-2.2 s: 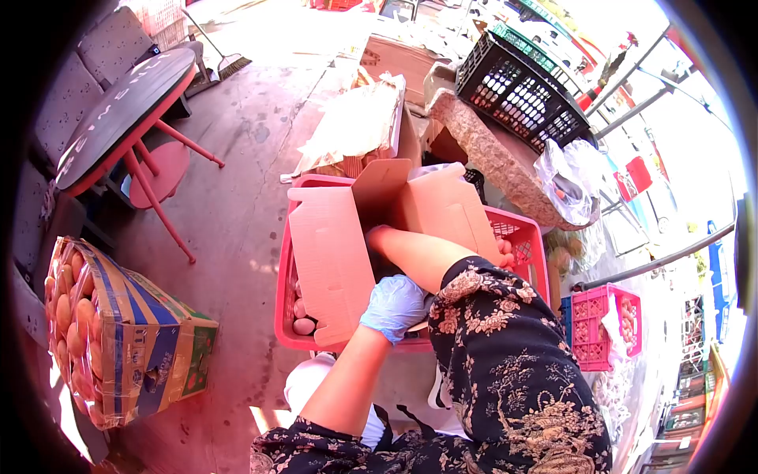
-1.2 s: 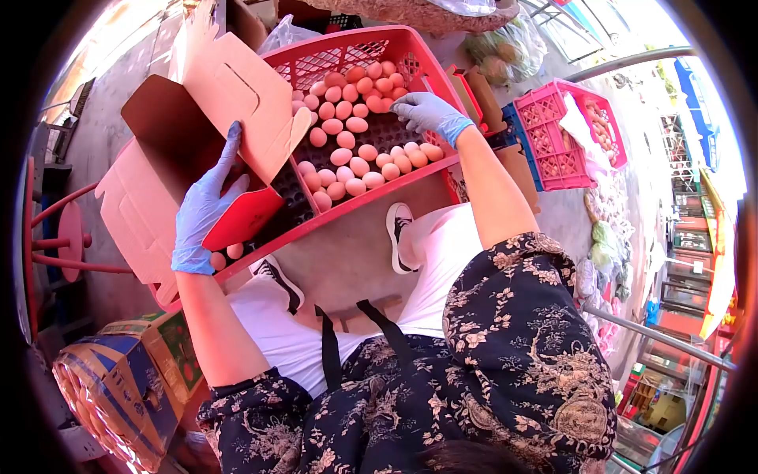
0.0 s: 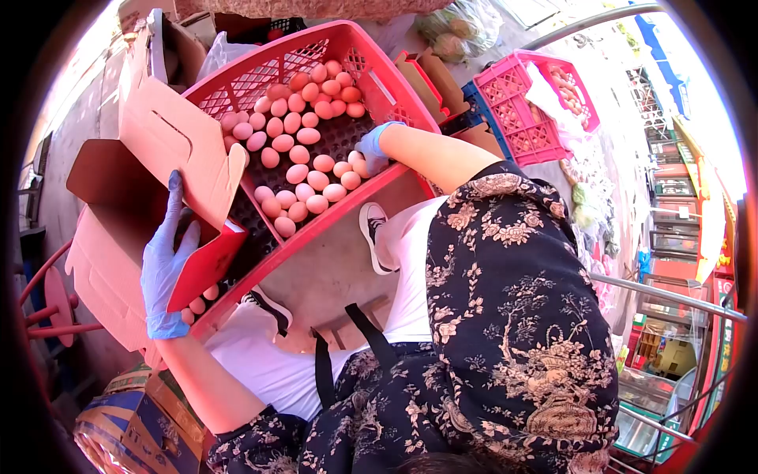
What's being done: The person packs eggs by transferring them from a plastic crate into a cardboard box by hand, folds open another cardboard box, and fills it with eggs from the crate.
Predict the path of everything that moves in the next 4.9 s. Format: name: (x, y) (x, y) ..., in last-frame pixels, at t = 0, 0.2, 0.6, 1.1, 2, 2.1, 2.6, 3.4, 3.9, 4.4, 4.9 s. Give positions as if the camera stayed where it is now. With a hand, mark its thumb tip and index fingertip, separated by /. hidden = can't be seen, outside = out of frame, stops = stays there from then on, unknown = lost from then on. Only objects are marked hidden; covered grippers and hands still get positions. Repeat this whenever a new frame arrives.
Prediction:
handful of brown eggs: (361, 164) (356, 166) (350, 171) (351, 174) (273, 141) (238, 151) (81, 311) hidden hidden hidden hidden
left hand: (190, 227)/(174, 177) (186, 228)/(171, 178) (182, 238)/(164, 189) (179, 243)/(159, 192) (166, 267)/(144, 216) (168, 279)/(142, 226) (165, 295)/(139, 246) (156, 309)/(159, 305) (166, 284)/(142, 228) (184, 251)/(161, 198) (179, 253)/(158, 201)
right hand: (373, 179)/(366, 157) (372, 179)/(366, 157) (367, 181)/(361, 160) (368, 185)/(366, 167) (310, 72)/(285, 111) (279, 56)/(252, 110) (106, 290)/(106, 259) (164, 219)/(165, 212) (89, 245)/(86, 239) (332, 156)/(340, 148) (322, 189)/(339, 181)

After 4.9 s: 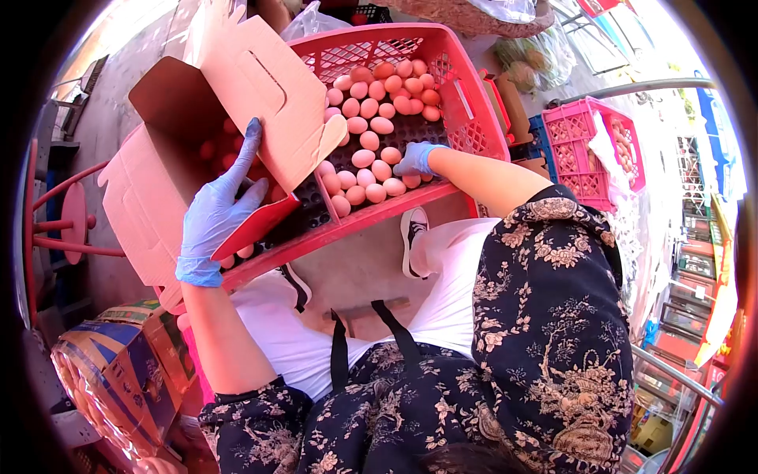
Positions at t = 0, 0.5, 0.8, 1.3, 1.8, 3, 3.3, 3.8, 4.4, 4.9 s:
handful of four brown eggs: (412, 178) (408, 186) (405, 184) (401, 179) (397, 180) (445, 79) (437, 65) (120, 103) hidden hidden
left hand: (258, 185)/(255, 126) (241, 197)/(237, 133) (239, 198)/(234, 131) (247, 188)/(243, 122) (236, 196)/(231, 130) (265, 169)/(264, 106) (261, 177)/(259, 110) (247, 221)/(231, 152) (227, 222)/(227, 212) (231, 235)/(232, 227)
right hand: (399, 173)/(413, 171) (392, 185)/(403, 181) (386, 183)/(393, 177) (387, 184)/(390, 168) (382, 188)/(388, 170) (468, 64)/(436, 60) (471, 53)/(438, 45) (111, 73)/(118, 98) (209, 165)/(212, 159) (208, 184)/(209, 178)

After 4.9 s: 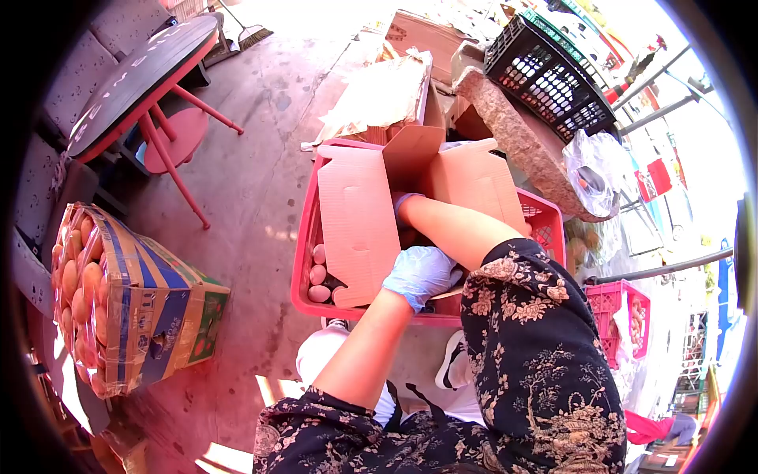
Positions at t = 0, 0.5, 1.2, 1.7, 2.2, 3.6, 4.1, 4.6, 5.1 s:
handful of brown eggs: hidden hidden hidden hidden hidden (495, 286) (501, 281) (513, 277) (567, 234)
left hand: (458, 269)/(448, 264) (452, 266)/(453, 249) (466, 257)/(464, 239) (481, 254)/(493, 220) (480, 248)/(491, 217) (480, 250)/(494, 220) (481, 247)/(496, 218) (470, 251)/(488, 217) (393, 176)/(386, 156)
right hand: (382, 218)/(379, 214) (395, 227)/(394, 222) (406, 228)/(404, 225) (575, 229)/(566, 226) (532, 292)/(530, 288) (492, 284)/(506, 266) (500, 278)/(516, 265) (503, 275)/(506, 266) (589, 230)/(569, 214)

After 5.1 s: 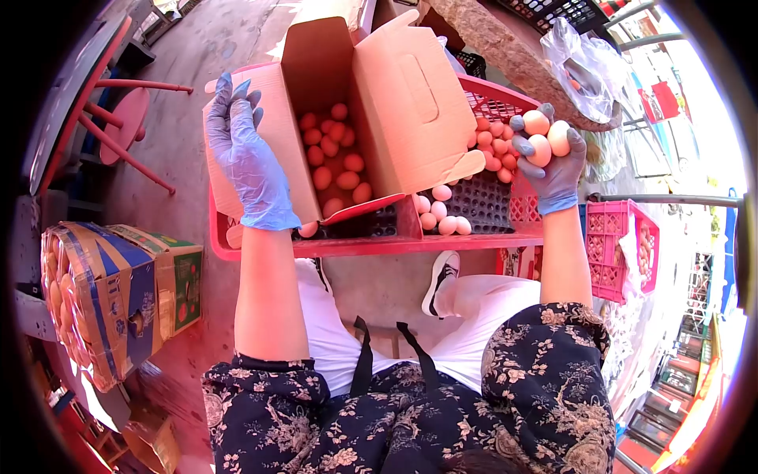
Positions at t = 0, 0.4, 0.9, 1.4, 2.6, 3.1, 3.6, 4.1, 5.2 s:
handful of brown eggs: (542, 136) (331, 136) hidden hidden hidden hidden hidden hidden hidden
handful of brown eggs: hidden hidden hidden hidden (461, 174) (460, 172) (460, 170) (456, 169) (481, 159)
left hand: (242, 98)/(237, 79) (235, 105)/(236, 89) (269, 83)/(269, 66) (284, 99)/(285, 82) (454, 178)/(455, 140) (456, 174)/(453, 140) (456, 173)/(453, 141) (452, 171)/(450, 141) (433, 170)/(443, 141)
right hand: (575, 130)/(541, 107) (349, 162)/(335, 134) (344, 186)/(337, 182) (355, 135)/(342, 124) (456, 188)/(470, 166) (457, 190)/(459, 156) (458, 189)/(458, 158) (455, 181)/(450, 164) (475, 144)/(470, 145)

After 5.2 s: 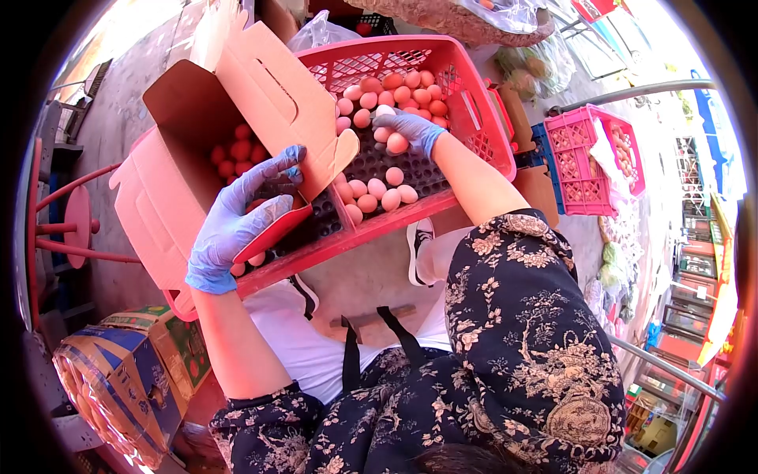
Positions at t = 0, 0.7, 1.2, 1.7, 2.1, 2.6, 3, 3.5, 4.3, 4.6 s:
handful of brown eggs: (388, 130) (225, 61) hidden hidden hidden hidden hidden hidden hidden hidden
handful of three brown eggs: (397, 190) (397, 190) (397, 190) (397, 190) (397, 190) (385, 196) (387, 181) (380, 72) hidden hidden
left hand: (286, 201)/(294, 158) (304, 321)/(311, 238) (276, 327)/(291, 258) (270, 309)/(290, 252) (290, 284)/(307, 219) (289, 275)/(309, 211) (285, 274)/(306, 215) (263, 301)/(293, 243) (275, 286)/(290, 243) (278, 270)/(295, 237)
right hand: (374, 119)/(372, 120) (198, 68)/(209, 78) (246, 220)/(246, 206) (241, 212)/(244, 201) (332, 109)/(329, 123) (382, 219)/(380, 182) (384, 197)/(381, 176) (413, 38)/(337, 41) (221, 188)/(221, 174) (220, 183)/(221, 169)

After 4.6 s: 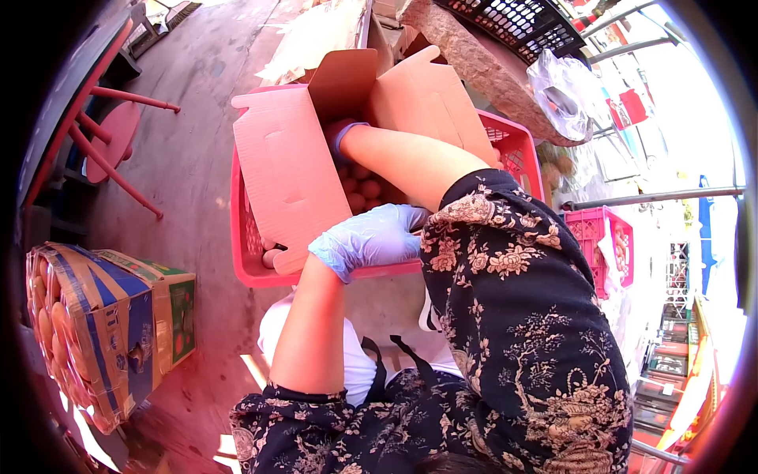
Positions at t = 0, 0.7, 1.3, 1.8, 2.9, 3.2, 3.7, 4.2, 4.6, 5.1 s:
handful of brown eggs: hidden hidden hidden (486, 177) (463, 168) (463, 166) (462, 168) (476, 177) (496, 123) hidden
left hand: (436, 243)/(438, 227) (433, 237)/(441, 208) (451, 236)/(457, 217) (454, 231)/(454, 208) (468, 221)/(462, 204) (477, 221)/(462, 199) (464, 218)/(465, 197) (439, 239)/(444, 213) (444, 244)/(440, 222) (431, 248)/(426, 231)
right hand: (326, 166)/(325, 154) (327, 175)/(316, 159) (342, 160)/(329, 149) (505, 154)/(501, 151) (451, 173)/(473, 167) (453, 172)/(470, 168) (450, 173)/(470, 166) (472, 161)/(464, 167) (501, 123)/(459, 119) (346, 204)/(330, 182)

